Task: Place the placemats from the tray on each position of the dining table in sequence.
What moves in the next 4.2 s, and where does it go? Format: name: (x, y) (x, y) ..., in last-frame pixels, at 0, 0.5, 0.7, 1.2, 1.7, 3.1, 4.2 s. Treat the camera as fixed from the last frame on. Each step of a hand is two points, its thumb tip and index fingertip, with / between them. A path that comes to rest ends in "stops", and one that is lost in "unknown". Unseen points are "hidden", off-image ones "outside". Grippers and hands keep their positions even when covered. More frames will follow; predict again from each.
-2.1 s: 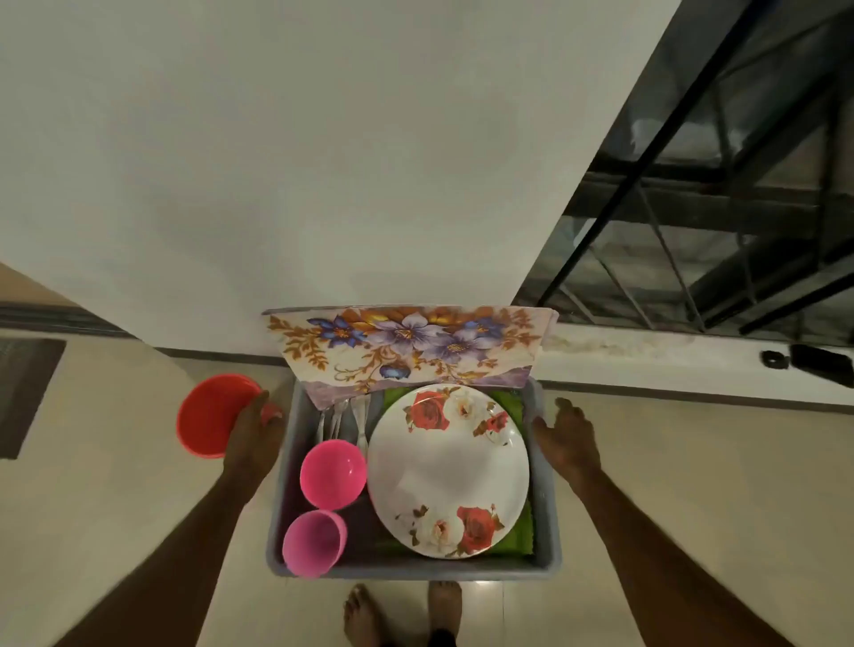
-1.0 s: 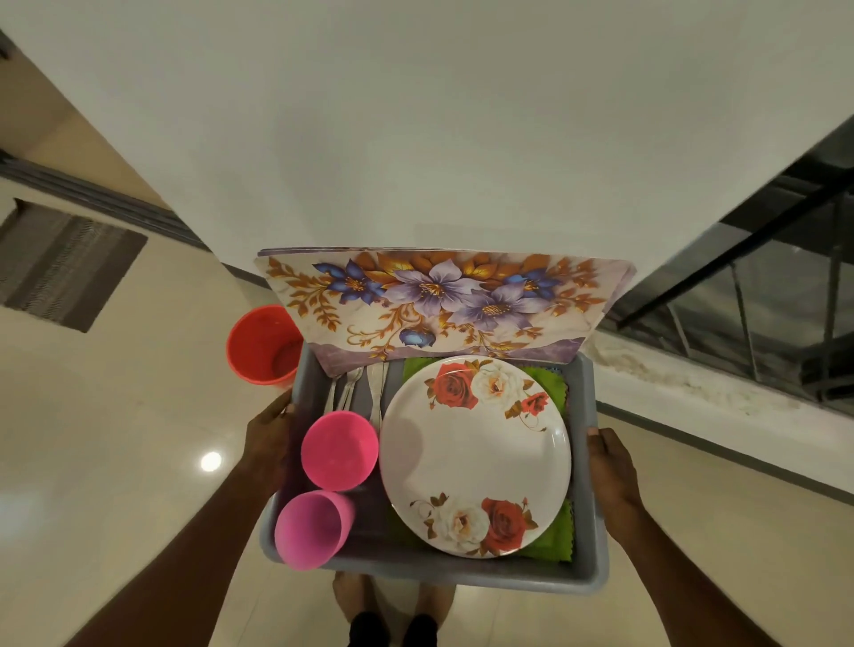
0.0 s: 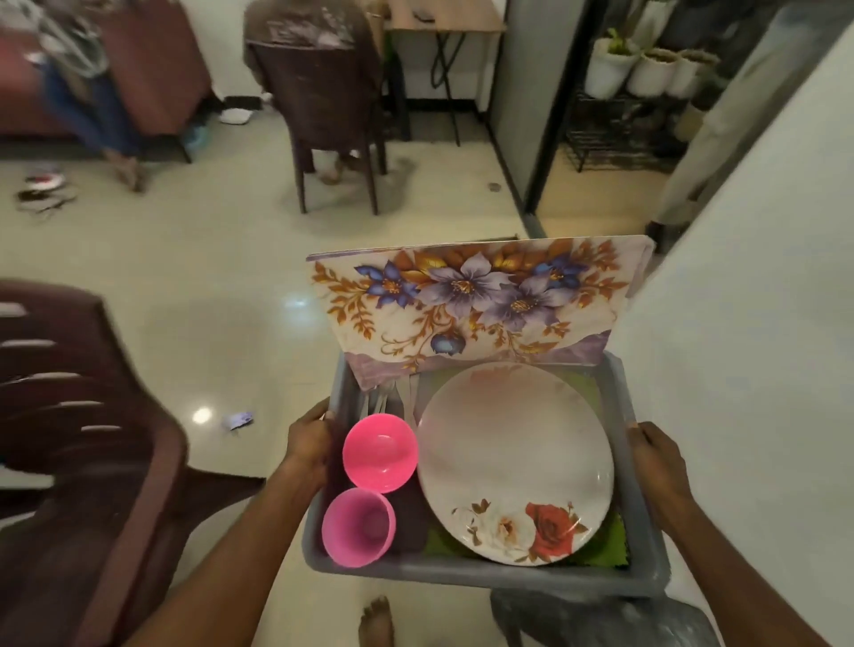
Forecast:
gray plastic tray with dishes: (483, 478) (284, 428) (212, 431) (41, 466) outside outside (12, 517)
floral placemat: (478, 304) (195, 263) (37, 278) outside outside outside outside
left hand: (325, 430)/(337, 406) (87, 477)/(87, 450) outside outside outside outside outside
right hand: (621, 423)/(613, 444) (393, 308)/(394, 327) (307, 290)/(316, 308) (110, 279)/(139, 294) outside/(11, 310) outside (32, 403)/(60, 401)

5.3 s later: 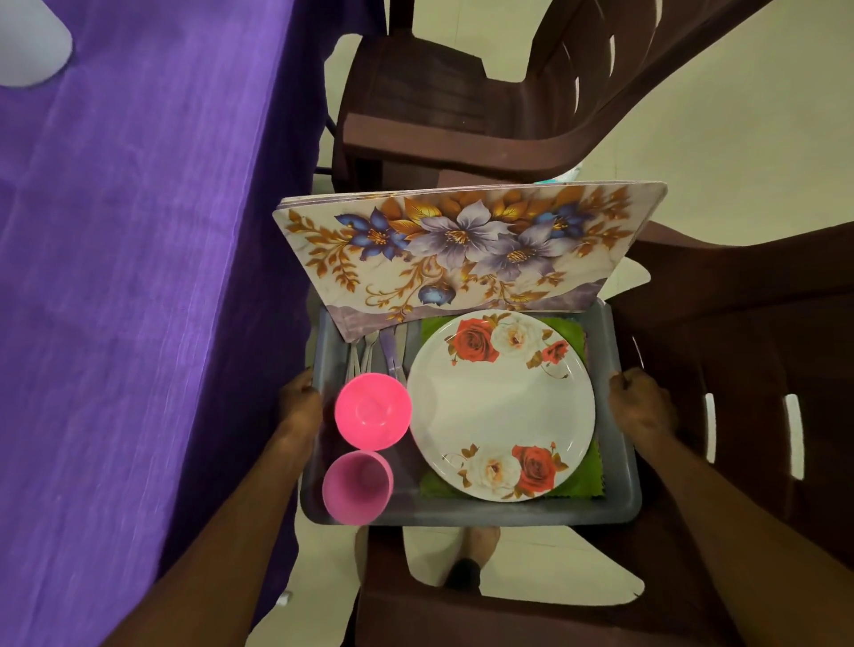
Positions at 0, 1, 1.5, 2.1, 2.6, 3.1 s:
gray plastic tray with dishes: (470, 416) (454, 403) (456, 412) stops
floral placemat: (467, 253) (478, 253) (486, 251) (578, 153) (178, 45) outside
left hand: (308, 402)/(318, 372) (310, 357)/(310, 334) (332, 244)/(336, 225) (278, 125)/(285, 118) outside outside
right hand: (619, 374)/(619, 391) (612, 355)/(625, 346) (620, 276)/(629, 261) (830, 165)/(844, 158) (596, 331)/(618, 290) outside/(70, 589)

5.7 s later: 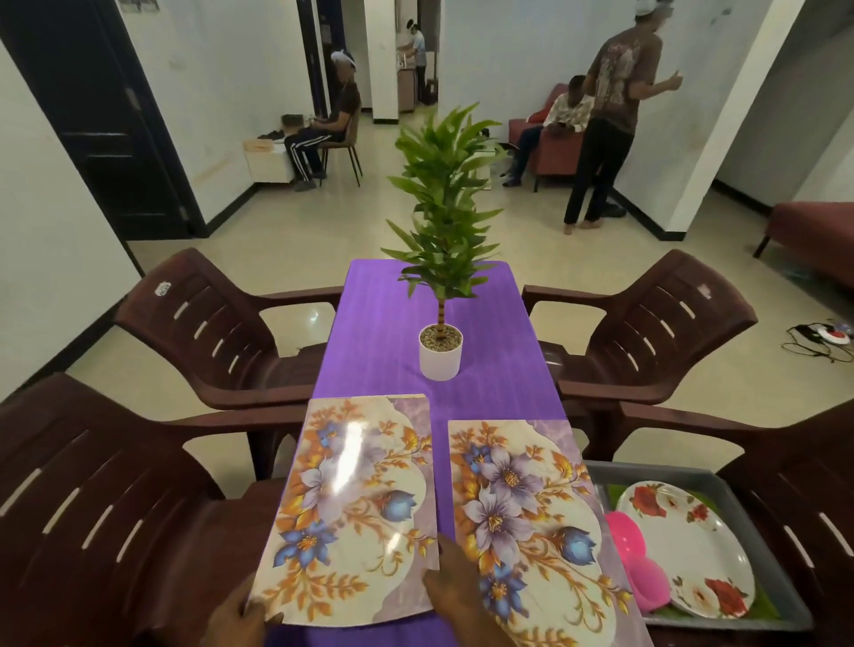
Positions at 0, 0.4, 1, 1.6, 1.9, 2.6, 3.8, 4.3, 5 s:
floral placemat: (358, 496) (356, 463) (359, 466) (359, 466) (359, 466) (359, 466) (361, 463) (358, 463) (370, 458)
floral placemat: (536, 531) (536, 531) (528, 538) (539, 561) (545, 574) (544, 567) (512, 543) stops
left hand: (267, 585)/(262, 567) (269, 539)/(278, 523) (459, 643)/(457, 591) outside outside/(492, 638) (424, 622)/(416, 579) (273, 520)/(277, 511) stops
right hand: (431, 564)/(422, 537) (422, 529)/(425, 504) (618, 622)/(633, 608) outside outside (564, 631)/(571, 590) (422, 550)/(428, 541) (416, 547)/(422, 549) (448, 550)/(445, 527)

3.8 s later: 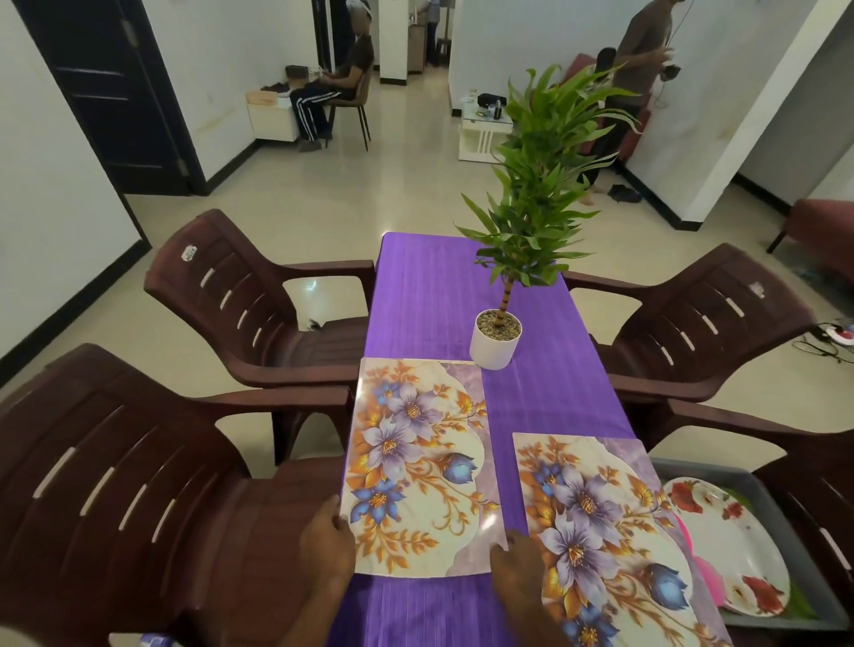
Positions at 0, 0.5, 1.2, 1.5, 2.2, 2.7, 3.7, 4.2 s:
floral placemat: (422, 456) (418, 455) (433, 451) (440, 457) (358, 455) outside outside outside
left hand: (341, 515)/(341, 505) (340, 517)/(342, 510) (342, 513)/(340, 507) (340, 508)/(338, 496) (237, 518)/(257, 537) outside outside outside
right hand: (498, 551)/(500, 541) (492, 550)/(498, 551) (532, 556)/(526, 531) (544, 577)/(543, 553) (468, 588)/(464, 555) outside/(136, 640) outside outside

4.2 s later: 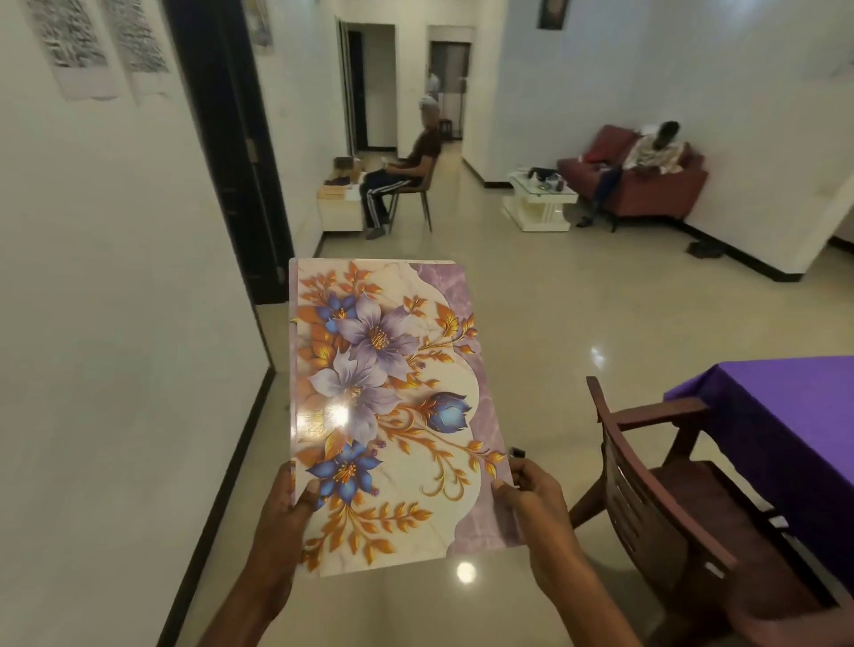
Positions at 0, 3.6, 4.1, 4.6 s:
floral placemat: (395, 407) hidden hidden outside

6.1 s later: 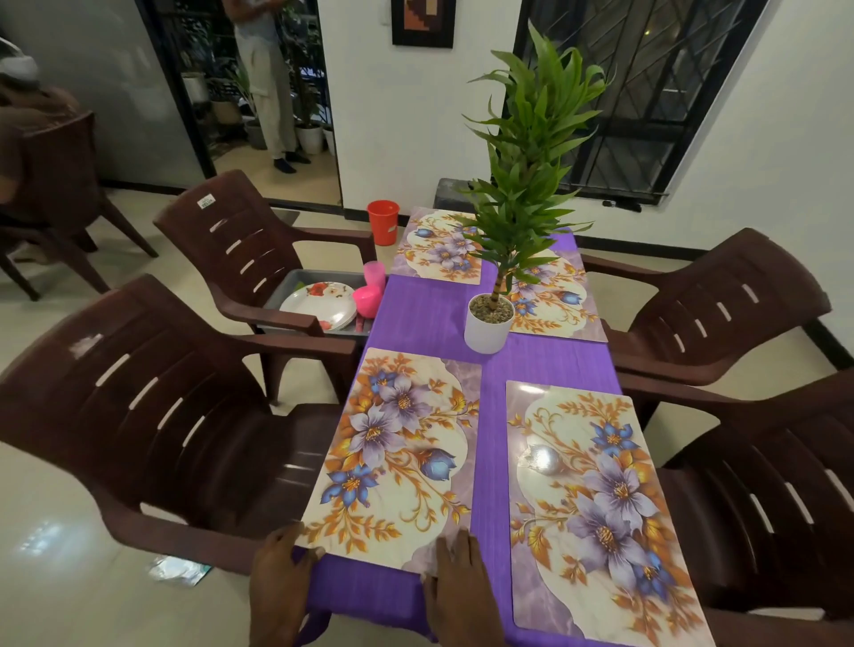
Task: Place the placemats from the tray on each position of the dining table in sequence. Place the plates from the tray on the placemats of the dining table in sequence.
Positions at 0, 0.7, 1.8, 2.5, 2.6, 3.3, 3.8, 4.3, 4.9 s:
floral placemat: (403, 450) (404, 435) (396, 423) stops
floral placemat: (591, 504) (591, 504) (589, 500) (587, 510) (588, 509) (607, 513) (617, 531) outside hidden
left hand: (318, 558)/(302, 535) (334, 531)/(313, 505) outside/(535, 644) (498, 626)/(523, 592) (503, 627)/(531, 601) (506, 625)/(527, 596) (520, 593)/(501, 540) (41, 616)/(9, 552) outside
right hand: (411, 618)/(435, 593) (429, 536)/(444, 495) (646, 622)/(658, 614) outside outside outside/(674, 630) (602, 588)/(626, 554) (114, 569)/(172, 479) outside

